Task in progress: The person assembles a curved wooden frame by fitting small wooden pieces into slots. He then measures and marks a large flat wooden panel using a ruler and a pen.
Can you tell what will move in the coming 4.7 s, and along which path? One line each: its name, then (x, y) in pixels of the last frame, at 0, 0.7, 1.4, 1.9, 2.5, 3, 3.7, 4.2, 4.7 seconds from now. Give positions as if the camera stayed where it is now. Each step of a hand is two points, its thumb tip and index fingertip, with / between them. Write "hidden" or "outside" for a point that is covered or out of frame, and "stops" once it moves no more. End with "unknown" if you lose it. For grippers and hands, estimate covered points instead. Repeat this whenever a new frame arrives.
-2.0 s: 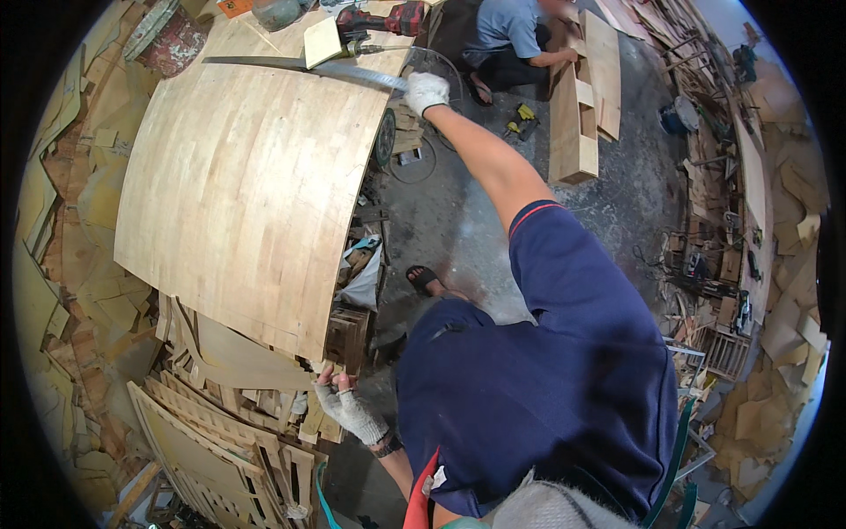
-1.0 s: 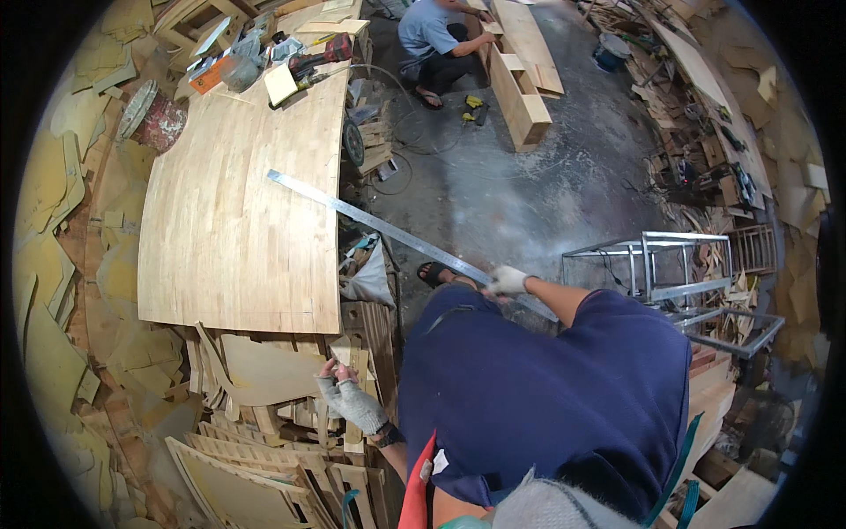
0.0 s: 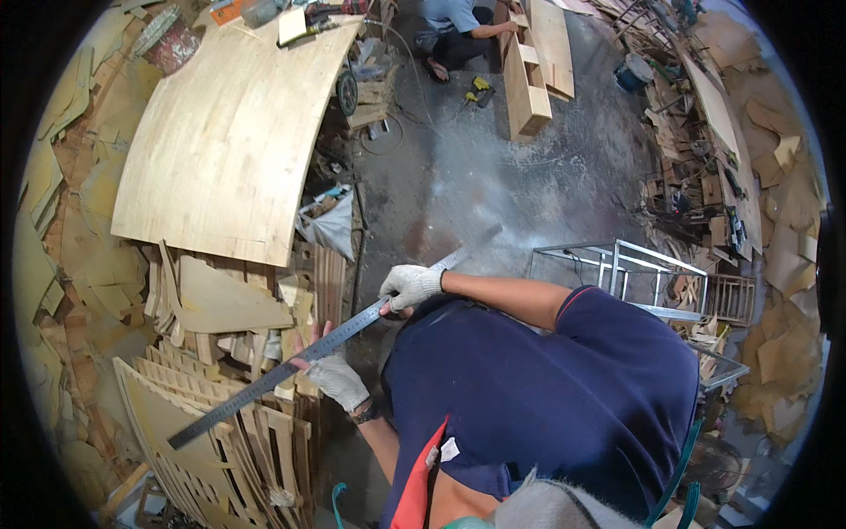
long steel ruler: (346, 331) (384, 384) (348, 471) (308, 447) (257, 410) (247, 385) (263, 407) (253, 443) (255, 450)
left hand: (292, 361)/(299, 336) (333, 427)/(343, 397) (344, 499)/(337, 478) (312, 492)/(306, 479) (257, 471)/(260, 461) (235, 446)/(240, 449) (265, 488)/(261, 486) (262, 494)/(258, 489) (261, 495)/(259, 491)
right hand: (384, 312)/(394, 302) (559, 70)/(565, 84) (378, 426)/(372, 414) (297, 373)/(304, 376) (256, 377)/(255, 368) (250, 377)/(250, 364) (255, 400)/(255, 389) stops

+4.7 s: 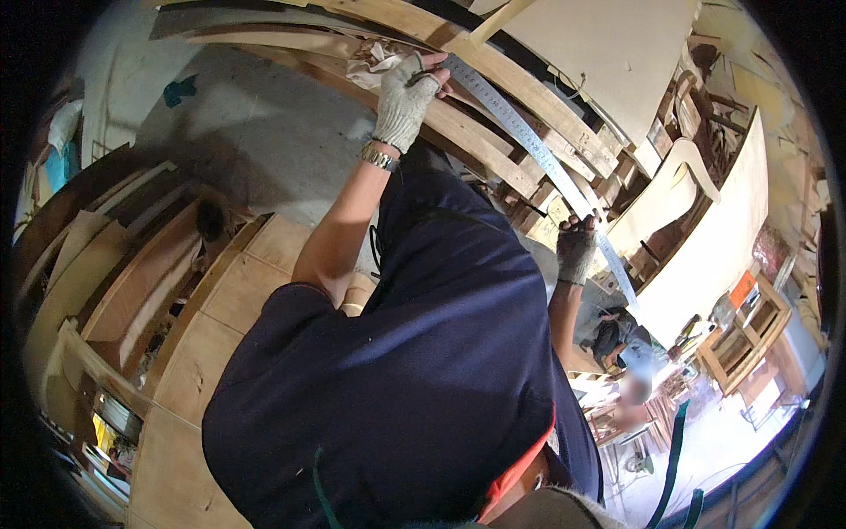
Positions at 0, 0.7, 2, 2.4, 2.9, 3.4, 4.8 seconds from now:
long steel ruler: (553, 169) (555, 172) (551, 300) (629, 307) (638, 331) (638, 303) (690, 279)
curved U-shaped cardboard template: (661, 196) (661, 196) (661, 196) (661, 196) (661, 196) (661, 196) (650, 416)
left hand: (446, 72)/(447, 59) (444, 73)/(446, 61) (507, 234)/(540, 195) (567, 313)/(562, 300) (602, 354)/(599, 337) (617, 168)/(604, 152) (628, 425)/(634, 420)
right hand: (597, 221)/(592, 207) (600, 225)/(596, 214) (548, 279)/(543, 274) (553, 331)/(563, 316) (558, 368)/(548, 369) (571, 333)/(560, 334) (533, 399)/(529, 399)

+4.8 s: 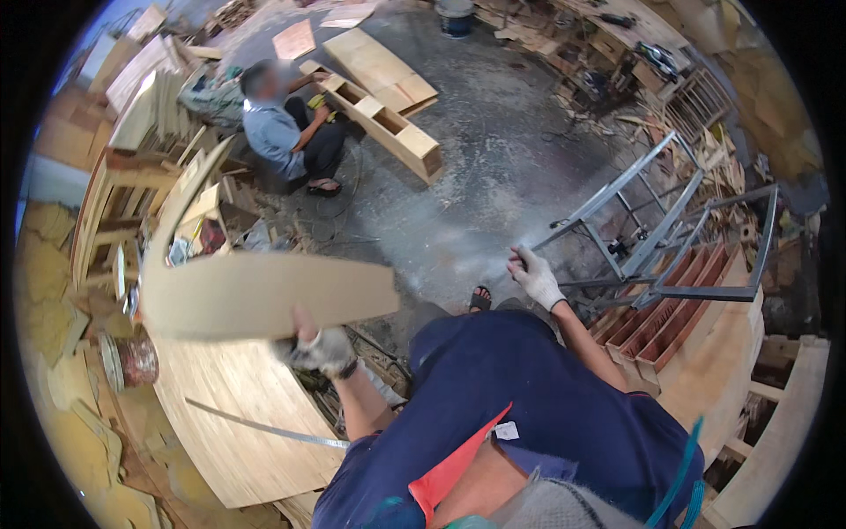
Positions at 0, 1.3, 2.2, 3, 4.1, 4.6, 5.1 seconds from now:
curved U-shaped cardboard template: (225, 294) outside outside outside outside outside outside
left hand: (288, 316)/(272, 311) outside outside outside outside outside outside
right hand: (509, 267)/(512, 248) (496, 16)/(503, 3) outside outside outside (556, 4)/(558, 9) (569, 14)/(571, 21)

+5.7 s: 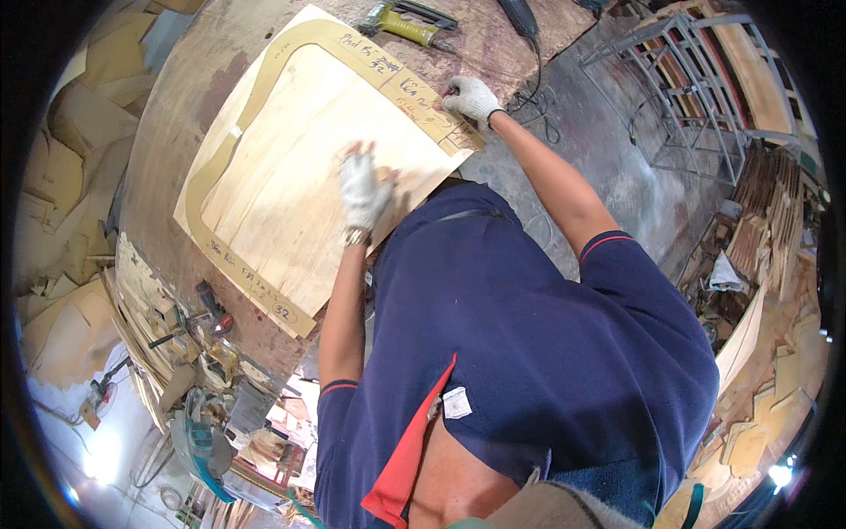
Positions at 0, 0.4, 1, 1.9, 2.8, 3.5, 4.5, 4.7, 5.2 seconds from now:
left hand: (392, 174)/(367, 145) (445, 160)/(428, 122) (443, 159)/(421, 121) (449, 156)/(432, 127) (320, 311)/(316, 326) (321, 306)/(304, 324) (313, 322)/(300, 321) stops
right hand: (439, 106)/(448, 97) (484, 150)/(470, 133) (485, 149)/(475, 143) (430, 98)/(439, 92) (442, 71)/(444, 65) (447, 66)/(448, 60) (458, 66)/(452, 61) (454, 65)/(452, 59) (451, 77)/(455, 69)

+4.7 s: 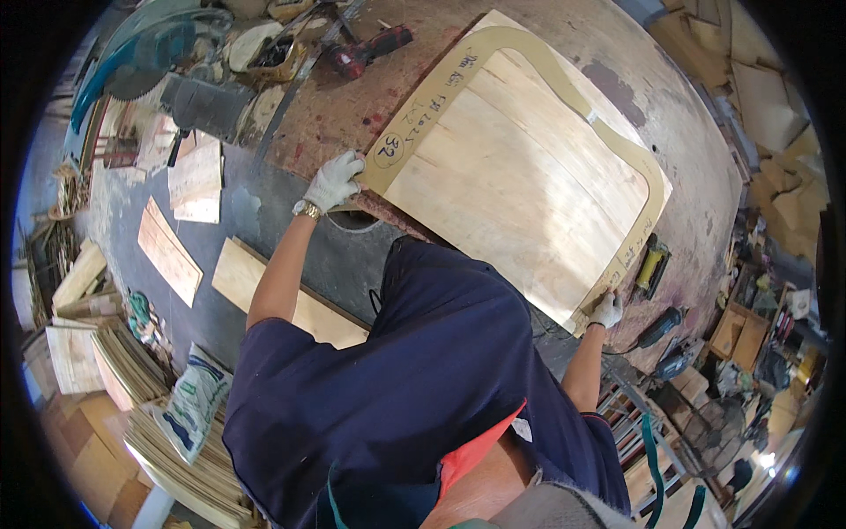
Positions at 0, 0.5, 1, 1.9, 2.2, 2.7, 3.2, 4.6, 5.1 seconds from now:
left hand: (362, 186)/(361, 167) (354, 187)/(354, 166) (354, 181)/(356, 158) (342, 175)/(356, 148) (335, 169)/(352, 143) (343, 170)/(353, 144) (344, 170)/(356, 144) (400, 156)/(380, 135) (410, 153)/(393, 137)
right hand: (611, 288)/(613, 285) (601, 287)/(606, 286) (602, 284)/(603, 282) (631, 261)/(643, 260) (650, 263)/(662, 265) (589, 302)/(591, 299) (584, 304)/(597, 297) (603, 263)/(615, 259) (608, 263)/(618, 259)

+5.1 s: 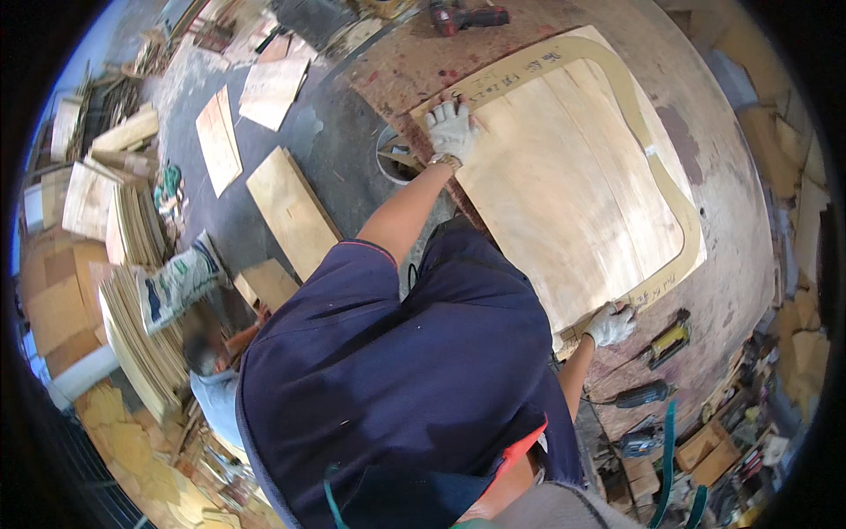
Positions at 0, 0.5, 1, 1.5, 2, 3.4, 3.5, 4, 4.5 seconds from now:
long steel ruler: (370, 40) (370, 40) (370, 40) (370, 40) (370, 40) (240, 21) outside (712, 241) (662, 220)
left hand: (471, 119)/(462, 100) (438, 124)/(411, 115) (480, 94)/(472, 76) (491, 97)/(480, 79) (363, 68)/(340, 55) (148, 220)/(134, 225) (166, 205)/(151, 207) (257, 106)/(242, 87) (550, 84)/(557, 62)
right hand: (618, 305)/(629, 306) (620, 305)/(632, 306) (619, 314)/(625, 320) (623, 314)/(623, 321) (612, 308)/(624, 321) (514, 129)/(537, 98) (518, 107)/(563, 69) (734, 208)/(782, 244) (694, 314)/(693, 328)

